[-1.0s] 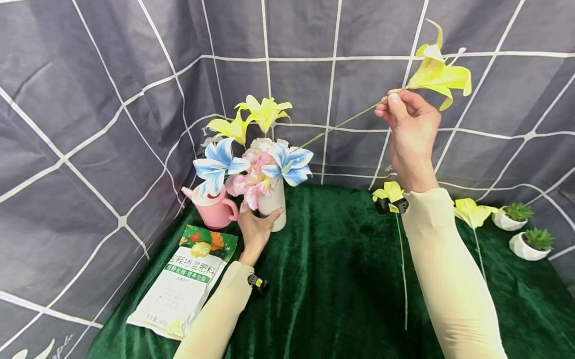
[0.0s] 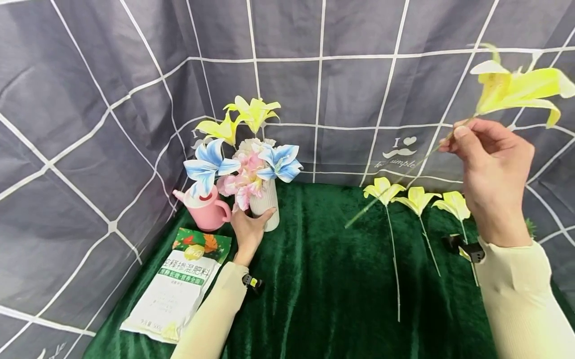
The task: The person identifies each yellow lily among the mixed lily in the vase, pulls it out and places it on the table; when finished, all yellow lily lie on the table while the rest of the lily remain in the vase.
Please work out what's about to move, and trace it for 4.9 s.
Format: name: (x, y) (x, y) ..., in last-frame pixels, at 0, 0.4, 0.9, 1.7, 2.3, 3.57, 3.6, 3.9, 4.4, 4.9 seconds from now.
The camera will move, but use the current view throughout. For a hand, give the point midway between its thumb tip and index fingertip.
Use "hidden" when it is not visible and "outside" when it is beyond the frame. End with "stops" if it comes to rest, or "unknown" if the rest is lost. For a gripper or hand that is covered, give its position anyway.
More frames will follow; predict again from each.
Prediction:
yellow lily: (506, 93) (407, 132) (358, 170) (349, 188) (350, 190) (340, 187) (340, 187) (340, 187) hidden hidden
right hand: (456, 128) (401, 164) (363, 194) (355, 209) (357, 211) (334, 156) (330, 153) (295, 132) (264, 132) unknown

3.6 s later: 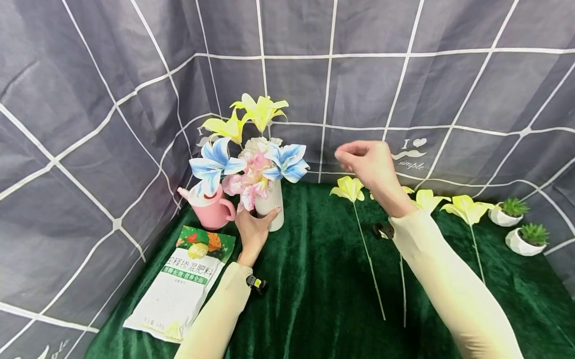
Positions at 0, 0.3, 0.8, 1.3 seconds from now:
right hand: (338, 153) (303, 132) (271, 131) unknown

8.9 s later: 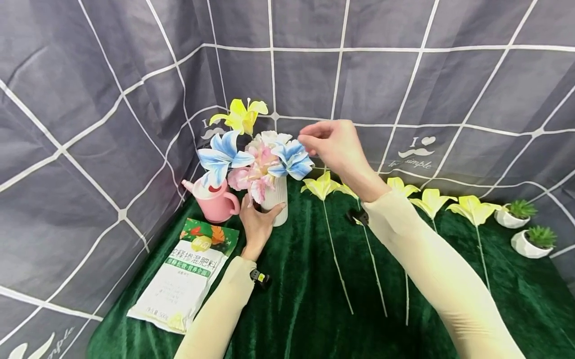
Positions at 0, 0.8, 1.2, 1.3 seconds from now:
right hand: (302, 137) (252, 138) (252, 143) unknown

